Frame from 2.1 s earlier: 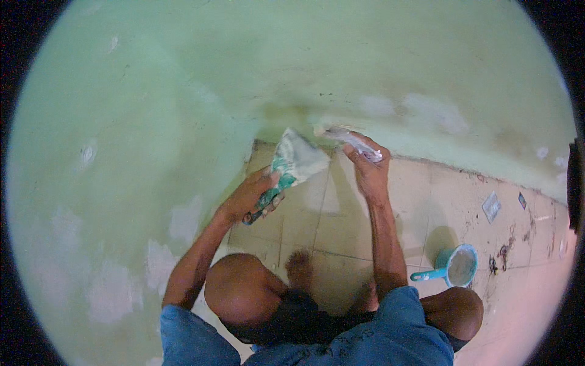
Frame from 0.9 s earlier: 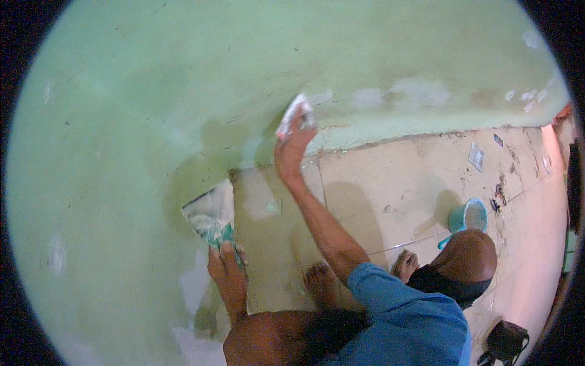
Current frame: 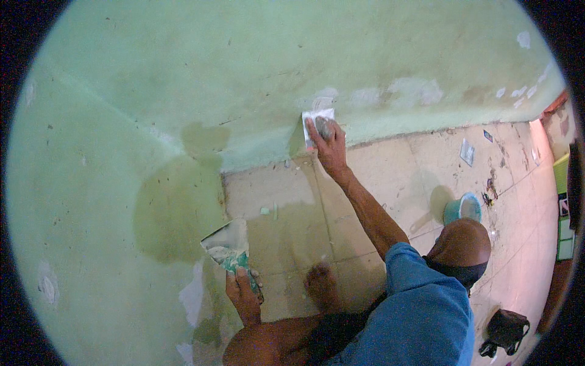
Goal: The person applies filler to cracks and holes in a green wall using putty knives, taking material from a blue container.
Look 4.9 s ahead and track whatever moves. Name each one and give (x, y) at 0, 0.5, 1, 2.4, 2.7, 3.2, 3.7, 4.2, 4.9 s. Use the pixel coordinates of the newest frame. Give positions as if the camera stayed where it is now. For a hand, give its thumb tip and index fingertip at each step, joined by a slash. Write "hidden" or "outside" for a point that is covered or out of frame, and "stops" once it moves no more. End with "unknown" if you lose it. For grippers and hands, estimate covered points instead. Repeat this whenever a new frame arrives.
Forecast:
wide putty knife with green handle: (232, 253) (237, 254) (239, 258) (254, 258) (258, 256) (271, 248) (272, 250) (278, 245) (284, 248)
rectangular metal scraper with red edge: (318, 129) (302, 143) (323, 125) (253, 133) (245, 114) (261, 111) (299, 111) (206, 85) (267, 110)
left hand: (238, 270)/(244, 271) (242, 271)/(248, 270) (244, 270)/(250, 273) (260, 275)/(267, 278) (263, 271)/(270, 273) (277, 263)/(283, 265) (281, 265)/(277, 262) (283, 260)/(286, 259) (293, 262)/(297, 263)
right hand: (319, 139)/(309, 120) (305, 149)/(298, 127) (324, 134)/(316, 112) (260, 145)/(239, 127) (245, 134)/(231, 111) (257, 128)/(250, 103) (306, 125)/(282, 103) (230, 93)/(194, 94) (278, 123)/(261, 118)

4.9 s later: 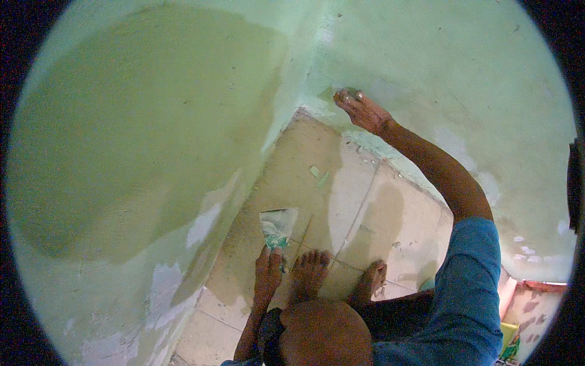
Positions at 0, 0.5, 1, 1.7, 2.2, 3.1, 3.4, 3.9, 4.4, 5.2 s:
wide putty knife with green handle: (277, 231) (263, 236) (258, 243) (308, 190) (323, 190) (301, 190) (167, 256) outside outside (244, 357)
rectangular metal scraper with red edge: (348, 99) (347, 103) (337, 122) (357, 151) (379, 154) (344, 188) (327, 130) (285, 90) (279, 90) (291, 123)
left hand: (279, 251)/(279, 251) (265, 254)/(268, 259) (260, 262)/(263, 266) (298, 202)/(301, 203) (309, 200)/(312, 205) (287, 211)/(286, 191) (206, 291)/(200, 283) outside outside/(244, 354) outside/(249, 345)
right hand: (348, 116)/(338, 101) (342, 128)/(335, 103) (329, 139)/(330, 120) (368, 149)/(359, 144) (375, 162)/(379, 155) (357, 192)/(348, 185) (323, 146)/(321, 132) (277, 110)/(285, 78) (274, 118)/(286, 83) (283, 142)/(286, 118)

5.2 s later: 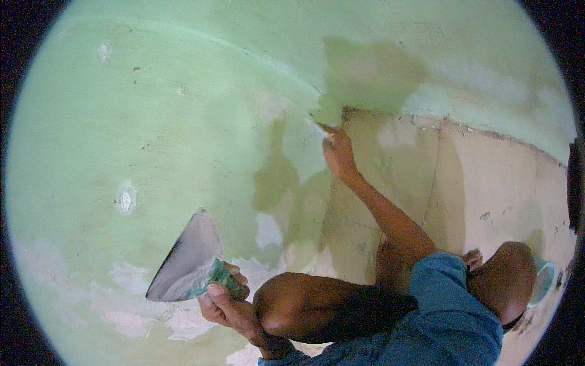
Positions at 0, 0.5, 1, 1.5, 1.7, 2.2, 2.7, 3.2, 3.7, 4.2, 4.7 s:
wide putty knife with green handle: (196, 267) (197, 261) (205, 259) (206, 260) (201, 263) (202, 252) (201, 234) (192, 246) (257, 183) (424, 176) (467, 198)
rectangular metal scraper with red edge: (321, 127) (319, 151) (317, 139) (328, 132) (335, 109) (328, 106) (299, 182) (308, 160) (405, 125) hidden (540, 245)
blue plastic dipper of filler: (543, 282) (543, 282) (543, 282) (543, 282) (543, 282) (543, 282) (543, 282) (543, 282) (543, 282) (543, 282) (531, 244)
left hand: (203, 286)/(218, 276) (203, 281)/(218, 270) (209, 278)/(225, 268) (208, 280)/(225, 272) (206, 282)/(225, 272) (211, 270)/(227, 265) (209, 258)/(225, 253) (205, 270)/(221, 261) (256, 213)/(271, 213) (409, 205)/(405, 198) (459, 221)/(457, 216)
right hand: (322, 145)/(314, 126) (316, 159)/(316, 137) (320, 148)/(315, 132) (331, 142)/(324, 126) (335, 124)/(331, 108) (329, 125)/(329, 111) (309, 188)/(299, 164) (305, 179)/(302, 159) (406, 136)/(406, 128) unknown

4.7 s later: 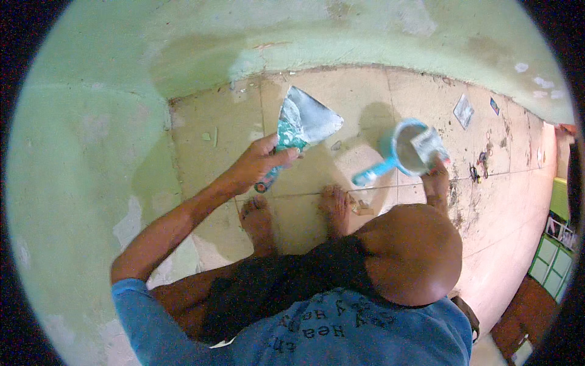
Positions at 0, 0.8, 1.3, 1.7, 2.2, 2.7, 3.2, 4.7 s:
wide putty knife with green handle: (300, 129) (288, 129) (291, 133) (279, 122) (297, 107) (304, 105) (270, 85) (181, 342)
rectangular metal scraper with red edge: (430, 147) (340, 108) (351, 114) (379, 95) (348, 79) (374, 44) (374, 70) hidden
blue plastic dipper of filler: (413, 147) (434, 65) stops
left hand: (299, 153)/(299, 151) (300, 145)/(298, 140) (306, 145)/(303, 142) (283, 135)/(284, 134) (298, 113)/(310, 113) (292, 119)/(301, 118) (271, 124)/(265, 105) outside/(201, 341)
right hand: (440, 158)/(433, 151) (340, 111)/(342, 107) (352, 112)/(351, 104) (386, 95)/(388, 93) (383, 84)/(372, 87) (381, 53)/(379, 42) (369, 76)/(359, 58) unknown

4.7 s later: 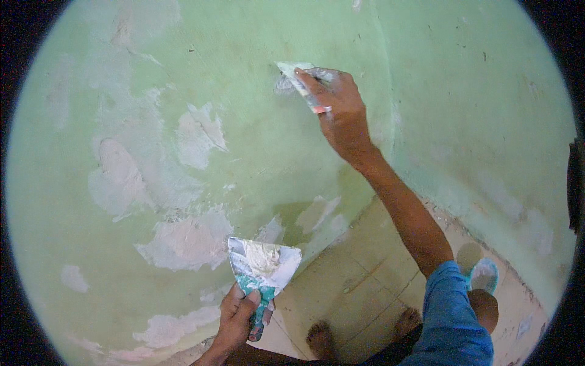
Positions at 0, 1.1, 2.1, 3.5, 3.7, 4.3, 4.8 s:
rectangular metal scraper with red edge: (304, 86) (304, 102) (317, 97) (338, 34) outside (330, 23) outside
right hand: (316, 101)/(299, 74) (313, 122)/(295, 88) (311, 123)/(299, 94) (346, 46)/(346, 27) (348, 5)/outside (346, 31)/(330, 9) (350, 3)/outside

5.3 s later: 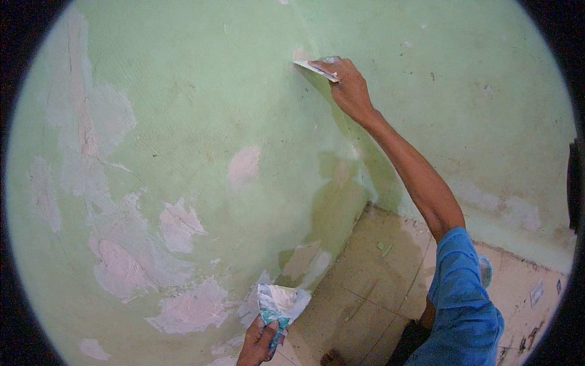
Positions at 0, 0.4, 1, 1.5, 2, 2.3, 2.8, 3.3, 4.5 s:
wide putty knife with green handle: (280, 309) (279, 309) (281, 305) (285, 305) (288, 300) (291, 301) (289, 300) (293, 300) (277, 303)
rectangular metal scraper with red edge: (317, 70) (313, 82) (314, 25) (284, 22) (288, 13) (281, 16) (253, 21) (203, 51) (129, 109)
left hand: (275, 324)/(279, 321) (269, 325)/(274, 316) (270, 321)/(277, 310) (273, 325)/(276, 311) (276, 321)/(277, 304) (279, 323)/(279, 306) (280, 320)/(281, 305) (282, 321)/(287, 309) (275, 327)/(279, 312)
right hand: (333, 81)/(313, 64) (333, 95)/(310, 79) (320, 34)/(328, 35) (290, 42)/(288, 17) (292, 16)/(302, 13) (288, 18)/(301, 17) (264, 27)/(265, 18) (215, 67)/(189, 45) (161, 109)/(114, 91)

